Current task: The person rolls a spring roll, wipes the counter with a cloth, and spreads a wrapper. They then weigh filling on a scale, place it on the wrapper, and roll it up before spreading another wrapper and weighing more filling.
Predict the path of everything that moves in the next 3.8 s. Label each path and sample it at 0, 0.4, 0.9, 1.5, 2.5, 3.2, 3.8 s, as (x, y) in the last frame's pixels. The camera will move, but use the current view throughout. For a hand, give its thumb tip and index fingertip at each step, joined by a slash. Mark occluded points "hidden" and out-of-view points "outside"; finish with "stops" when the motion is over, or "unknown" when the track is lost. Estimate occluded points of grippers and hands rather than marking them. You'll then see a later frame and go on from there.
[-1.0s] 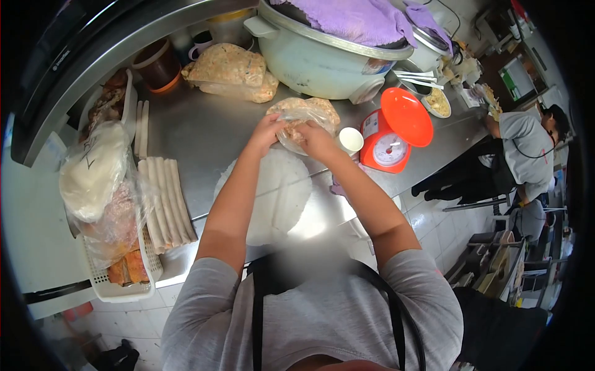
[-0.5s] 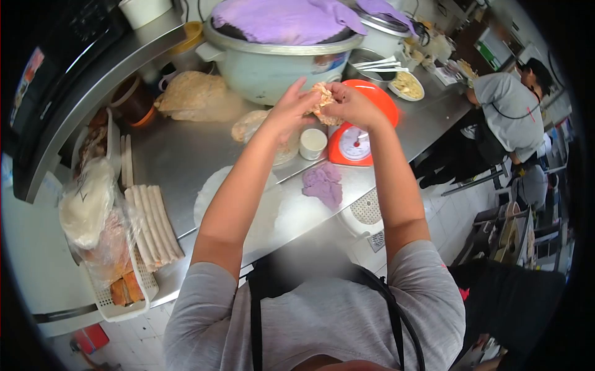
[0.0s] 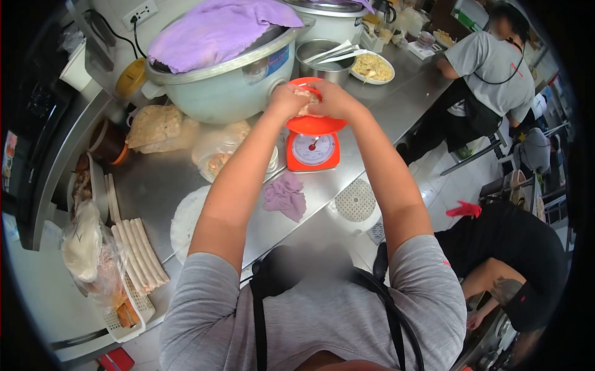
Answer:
handful of pinkish filling: (307, 100) (304, 104) (310, 109) (284, 107) (302, 111) (316, 109) (306, 102)
left hand: (310, 98)/(307, 95) (306, 109)/(306, 108) (257, 116)/(259, 109) (286, 103)/(290, 101) (264, 108)/(265, 110) (230, 152)/(226, 157) (202, 199)/(194, 187)
right hand: (308, 110)/(309, 92) (305, 111)/(308, 102) (307, 115)/(312, 104) (292, 115)/(278, 94) (304, 105)/(303, 102) (327, 95)/(330, 85) (306, 99)/(303, 98)

